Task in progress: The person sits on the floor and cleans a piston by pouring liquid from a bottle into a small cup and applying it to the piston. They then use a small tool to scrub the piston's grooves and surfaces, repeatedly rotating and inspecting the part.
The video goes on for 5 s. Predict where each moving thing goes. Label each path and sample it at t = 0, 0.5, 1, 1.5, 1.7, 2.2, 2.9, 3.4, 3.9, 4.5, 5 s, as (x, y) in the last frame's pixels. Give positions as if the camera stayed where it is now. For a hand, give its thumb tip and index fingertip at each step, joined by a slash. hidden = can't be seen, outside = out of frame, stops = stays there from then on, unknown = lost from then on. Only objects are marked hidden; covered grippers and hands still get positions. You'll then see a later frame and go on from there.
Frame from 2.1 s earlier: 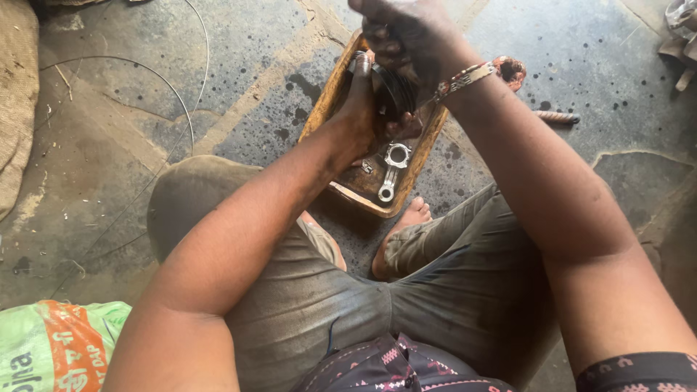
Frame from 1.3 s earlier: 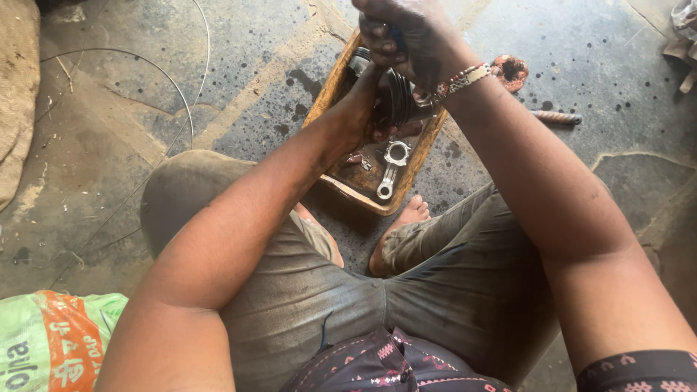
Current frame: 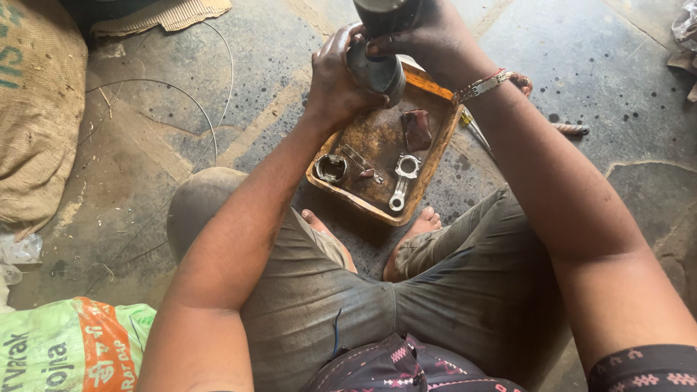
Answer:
large piston with pale crown: (376, 72) (376, 71) (376, 71) (371, 67) (366, 65) (361, 60) (367, 62) (363, 56) (355, 46) (355, 52) (358, 56)
clear plastic bottle with blue cap: (387, 11) (380, 18) (386, 23) (384, 24) (381, 26) (360, 32) (364, 25) (368, 27) (374, 27) (408, 72) (423, 91)
left hand: (392, 103)/(367, 27) (390, 99)/(350, 10) (391, 97)/(353, 15) (386, 96)/(348, 11) (378, 89)/(341, 17) (373, 80)/(330, 15) (384, 83)/(332, 10) (390, 75)/(339, 11) (385, 69)/(333, 12) (369, 59)/(371, 48) (377, 78)/(341, 37)
right hand: (373, 50)/(376, 5) (375, 50)/(375, 22) (380, 49)/(380, 18) (381, 49)/(381, 18) (384, 52)/(385, 19) (363, 60)/(363, 23) (362, 61)/(366, 26) (370, 50)/(371, 27) (372, 49)/(374, 22) (422, 34)/(420, 36) (439, 58)/(441, 54)

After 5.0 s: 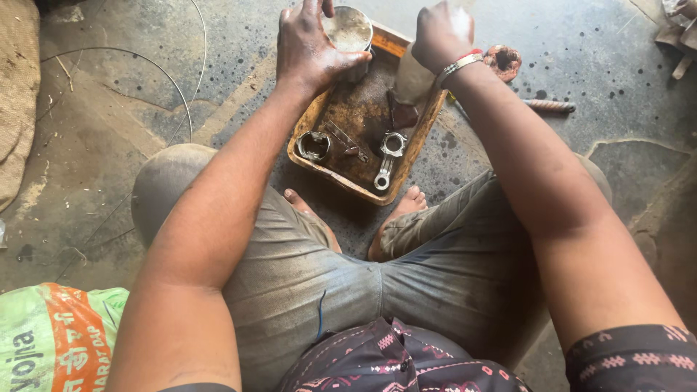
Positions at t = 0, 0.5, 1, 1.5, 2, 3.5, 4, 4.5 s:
large piston with pale crown: (347, 32) (355, 41) (349, 38) (351, 35) (354, 37) (370, 72) (368, 91) hidden
clear plastic bottle with blue cap: (415, 72) (398, 45) (396, 48) (395, 51) (395, 51) hidden hidden hidden
left hand: (367, 57)/(329, 11) (371, 75)/(346, 10) (368, 65)/outside (373, 68)/outside (377, 65)/outside (369, 43)/(363, 59) unknown
right hand: (430, 37)/(432, 34) (417, 26)/(420, 20) (413, 34)/(410, 23) (398, 59)/(379, 25) (432, 32)/(396, 19) (362, 97)/(381, 44) (377, 106)/(379, 80) (368, 104)/(382, 83)

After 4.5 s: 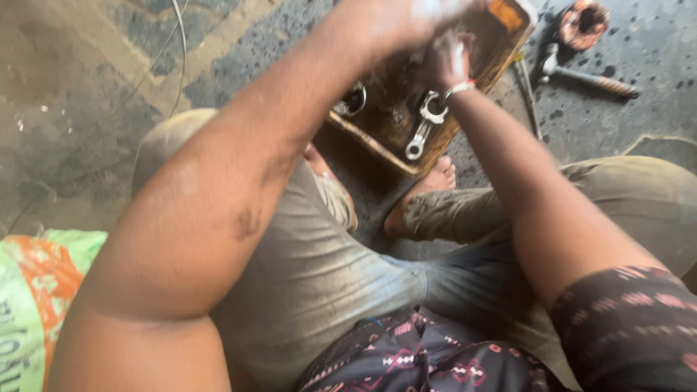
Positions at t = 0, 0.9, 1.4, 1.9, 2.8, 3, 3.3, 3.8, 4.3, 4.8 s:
large piston with black crown: hidden hidden hidden (440, 86) (515, 19) (490, 16) (479, 15) (481, 35) (490, 20) (501, 27)
left hand: (488, 4)/(463, 3) (510, 23)/(516, 12) (499, 21)/(516, 7) unknown
right hand: (415, 74)/(438, 52) (388, 70)/(397, 51) (369, 107)/(367, 88) (480, 79)/(475, 83) outside (501, 47)/outside (461, 71)/outside (562, 15)/outside (493, 20)/outside (532, 21)/outside

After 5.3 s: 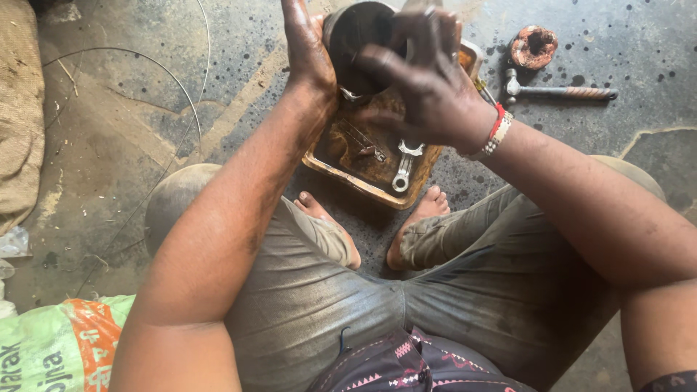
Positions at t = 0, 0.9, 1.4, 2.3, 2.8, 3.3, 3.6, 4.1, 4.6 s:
large piston with black crown: (362, 46) (358, 49) (359, 54) (348, 39) (404, 33) (375, 24) (361, 17) (354, 13) (367, 4)
left hand: outside/(365, 13) outside outside outside/(333, 7) (397, 78)/(390, 33) (359, 58)/(367, 9) (348, 53)/(355, 3) (342, 31)/outside (361, 25)/outside
right hand: (364, 118)/(364, 54) (406, 66)/(406, 55) (412, 47)/(413, 56) (440, 22)/(441, 24) (421, 101)/outside (404, 81)/outside (385, 76)/outside (373, 65)/outside (392, 35)/outside

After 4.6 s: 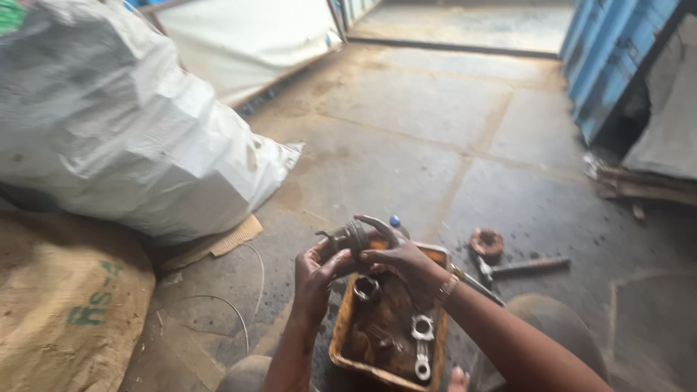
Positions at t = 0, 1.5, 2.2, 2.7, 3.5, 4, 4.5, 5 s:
large piston with black crown: (346, 244) (345, 247) (348, 241) (336, 251) (338, 256) (334, 255) (348, 262) (357, 269)
left hand: (345, 255)/(348, 240) (345, 262)/(347, 248) (372, 266)/(319, 239) (329, 253)/(332, 243) (336, 253)/(331, 246) (333, 253)/(331, 249) (335, 258)/(337, 251) (334, 255)/(352, 252)
right hand: (362, 257)/(354, 218) (369, 269)/(356, 216) (356, 279)/(351, 222) (360, 272)/(345, 231) (385, 210)/(380, 208) (403, 237)/(402, 226) (401, 222)/(415, 219) (400, 222)/(405, 220)

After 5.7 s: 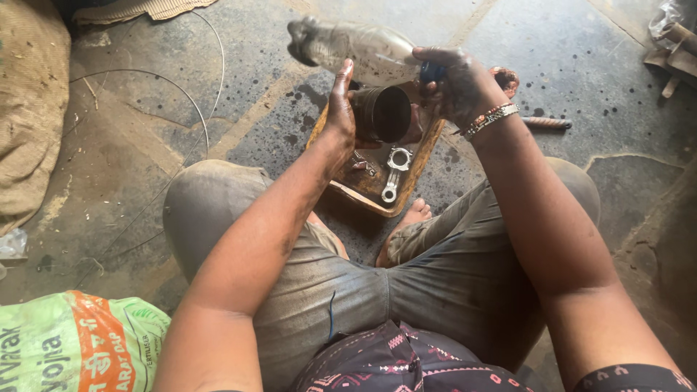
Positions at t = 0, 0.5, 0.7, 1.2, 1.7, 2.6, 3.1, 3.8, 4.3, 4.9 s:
large piston with black crown: (380, 114) (375, 102) (384, 106) (385, 101) (381, 97) (383, 95) (381, 90) (373, 78) (372, 76) (369, 73)
clear plastic bottle with blue cap: (362, 52) (405, 22) (417, 8) outside outside outside outside (427, 0) (422, 64) (410, 54)
left hand: (345, 60)/(393, 87) (332, 60)/(383, 74) (338, 63)/(380, 82) (342, 59)/(389, 80) (340, 53)/(390, 74) (342, 42)/(392, 64) (341, 51)/(391, 70) (330, 39)/(365, 57) (328, 34)/(355, 51) (334, 35)/(367, 53)
right hand: (421, 52)/(411, 65) (428, 38)/(414, 48) (426, 49)/(408, 21) (390, 76)/(388, 18) (380, 73)/(379, 14) (382, 66)/(385, 15) (390, 66)/(396, 3) (440, 39)/(447, 40) (427, 63)/(440, 50) (424, 48)/(426, 15)

